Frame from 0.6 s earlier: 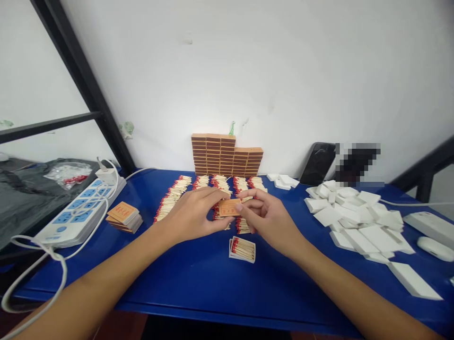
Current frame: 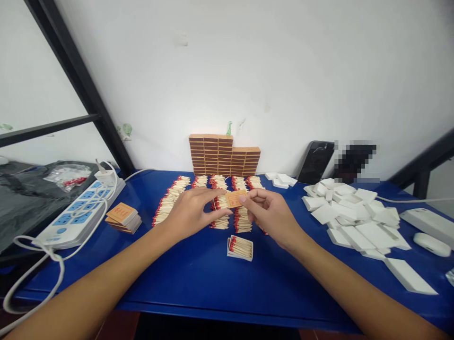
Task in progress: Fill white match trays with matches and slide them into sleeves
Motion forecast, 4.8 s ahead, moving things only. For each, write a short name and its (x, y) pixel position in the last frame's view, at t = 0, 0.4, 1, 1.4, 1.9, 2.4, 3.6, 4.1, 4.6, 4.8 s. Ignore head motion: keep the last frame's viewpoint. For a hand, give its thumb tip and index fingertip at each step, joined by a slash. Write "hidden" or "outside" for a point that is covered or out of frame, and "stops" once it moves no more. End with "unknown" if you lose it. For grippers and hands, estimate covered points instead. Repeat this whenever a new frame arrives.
orange matchbox sleeve: (236, 198) (251, 161) (238, 143) stops
white match tray: (221, 202) (217, 195) (216, 197) (216, 197) (223, 203) (209, 227) (204, 238) (209, 233) (221, 228) (220, 225)
white match tray: (241, 247) (241, 247) (241, 247) (241, 247) (241, 247) (241, 246) (249, 237) (246, 231) stops
left hand: (229, 213)/(226, 193) (219, 203)/(213, 188) (220, 204)/(214, 191) (220, 204)/(215, 192) (227, 215)/(224, 196) (211, 243)/(209, 224) (203, 244)/(205, 243) (211, 238)/(207, 242) (225, 228)/(225, 228) (224, 223)/(226, 218)
right hand: (239, 195)/(244, 207) (251, 156)/(262, 160) (241, 143)/(246, 149) (241, 142)/(244, 147) (228, 208)/(225, 197) (240, 268)/(240, 239) (253, 242)/(246, 238) (249, 225)/(247, 224) (250, 227)/(248, 225) (251, 234)/(245, 225)

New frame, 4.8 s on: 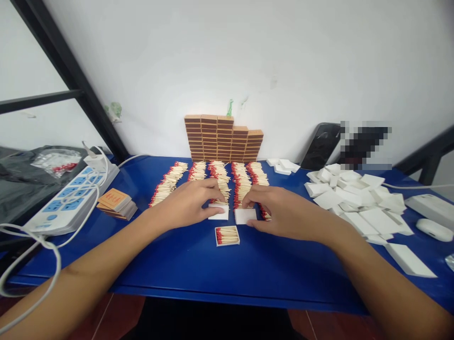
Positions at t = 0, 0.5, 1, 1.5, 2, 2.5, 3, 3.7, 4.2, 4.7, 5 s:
white match tray: (219, 212) (218, 215) (217, 215) (218, 195) (232, 180) (236, 186) (301, 175) hidden hidden hidden hidden
white match tray: (245, 215) (245, 216) (247, 212) (253, 196) (239, 186) (245, 187) (307, 177) hidden hidden hidden hidden
white match tray: (227, 236) (227, 236) (227, 236) (227, 236) (227, 236) (227, 236) (227, 236) (229, 237) (235, 228) (289, 227) (281, 231)
left hand: (222, 209)/(225, 205) (217, 222)/(221, 212) (217, 222)/(222, 214) (219, 204)/(221, 191) (233, 194)/(234, 175) (237, 202)/(234, 184) (233, 213)/(228, 204) (226, 252)/(218, 232) (229, 238)/(229, 225) (237, 222)/(237, 204) (234, 215)/(233, 209)
right hand: (251, 220)/(245, 212) (249, 223)/(246, 215) (251, 221)/(245, 211) (253, 205)/(255, 197) (236, 199)/(237, 181) (237, 203)/(238, 189) (299, 177)/(309, 173) (255, 230)/(257, 230) (241, 245)/(235, 225) (291, 233)/(283, 223) (287, 243)/(283, 228)

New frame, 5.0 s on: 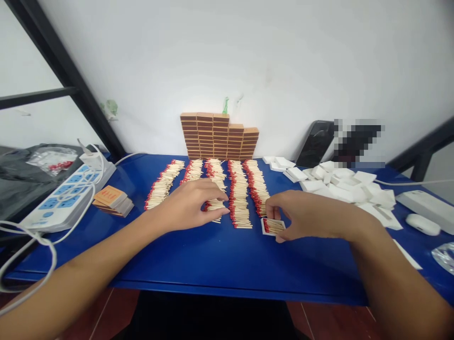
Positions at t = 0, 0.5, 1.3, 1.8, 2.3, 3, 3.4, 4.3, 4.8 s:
white match tray: (274, 227) (273, 226) (267, 216) (270, 215) (283, 250) (281, 234) (290, 210) (280, 189) (286, 192)
left hand: (227, 212)/(227, 206) (225, 210)/(225, 208) (224, 208)/(222, 207) (223, 207)/(222, 208) (223, 207)/(220, 208) (222, 207)/(220, 208) (222, 206)/(218, 208) (156, 201)/(155, 171) unknown
right hand: (280, 238)/(276, 224) (287, 230)/(271, 228) (271, 221)/(266, 212) (275, 221)/(268, 211) (300, 257)/(282, 246) (295, 243)/(280, 234) (295, 215)/(291, 206) (267, 179)/(269, 180) (269, 176)/(271, 178)

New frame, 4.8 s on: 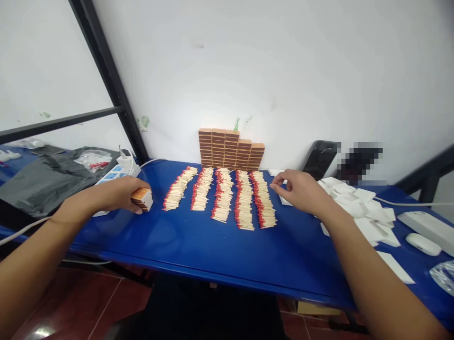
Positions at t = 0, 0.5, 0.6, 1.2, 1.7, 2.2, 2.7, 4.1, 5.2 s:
orange matchbox sleeve: hidden hidden (198, 224) (257, 246) (289, 253) (282, 253) (281, 244) (244, 190) (283, 191)
orange matchbox sleeve: hidden hidden (142, 206) (142, 206) (142, 206) (142, 206) (147, 207) (214, 234) (214, 234)
right hand: (273, 185)/(275, 188) (272, 186)/(273, 189) (272, 187)/(273, 189) (272, 187)/(274, 190) (273, 186)/(275, 188) (273, 218)/(282, 218) (289, 254)/(288, 243) (245, 200)/(240, 185) (285, 188)/(284, 186)

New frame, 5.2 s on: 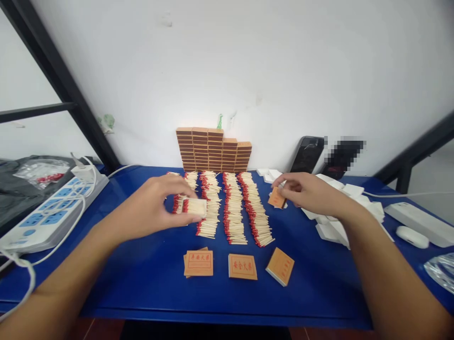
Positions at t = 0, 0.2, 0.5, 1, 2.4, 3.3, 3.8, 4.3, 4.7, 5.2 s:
orange matchbox sleeve: (277, 197) (288, 216) (297, 221) (297, 221) (297, 221) (297, 221) (297, 221) (297, 221) (291, 220) (237, 134)
orange matchbox sleeve: (280, 266) (280, 266) (280, 266) (276, 262) (231, 205) (249, 184) (288, 197) (292, 216) (288, 212) (241, 130)
white match tray: (195, 207) (166, 230) (165, 244) (163, 247) stops
white match tray: hidden hidden hidden hidden hidden (210, 194) (161, 241) stops
left hand: (199, 217)/(197, 202) (170, 241)/(172, 225) (166, 252)/(171, 231) (224, 219)/(224, 211) (228, 216)/(227, 198) (213, 204)/(214, 185) (163, 250)/(167, 230) (161, 252)/(162, 224) (159, 252)/(160, 226) (159, 251)/(158, 222)
right hand: (277, 192)/(275, 189) (285, 211)/(289, 209) (294, 252)/(279, 233) (293, 274)/(270, 247) (238, 215)/(237, 197) (251, 182)/(252, 173) (292, 202)/(291, 194) (299, 226)/(287, 209) (289, 223)/(284, 213) (239, 143)/(242, 133)

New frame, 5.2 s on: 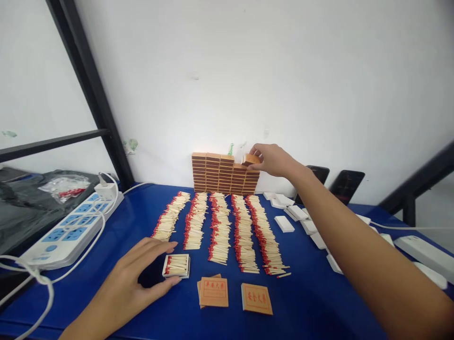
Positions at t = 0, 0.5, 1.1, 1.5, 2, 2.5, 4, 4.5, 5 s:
orange matchbox sleeve: (253, 159) (242, 158) stops
orange matchbox sleeve: (257, 298) (257, 298) (257, 298) (256, 299) (246, 236) (242, 225) (312, 258) stops
orange matchbox sleeve: (214, 291) (214, 291) (214, 291) (214, 291) (214, 291) (214, 291) (224, 271) (241, 226) (276, 216)
white match tray: hidden hidden hidden hidden hidden (225, 228) (265, 315) stops
left hand: (175, 275)/(177, 244) (175, 275)/(177, 247) (176, 269)/(179, 246) (232, 275)/(223, 250) (242, 251)/(242, 231) (238, 239)/(235, 218) (224, 284)/(220, 268) (237, 239)/(235, 223) (246, 252)/(241, 231)
right hand: (250, 169)/(253, 160) (241, 167)/(244, 154) (251, 199)/(258, 199) (271, 326)/(267, 295) (248, 248)/(246, 229) (247, 227)/(247, 231) (266, 221)/(269, 226) (248, 226)/(251, 224) (274, 212)/(271, 202)

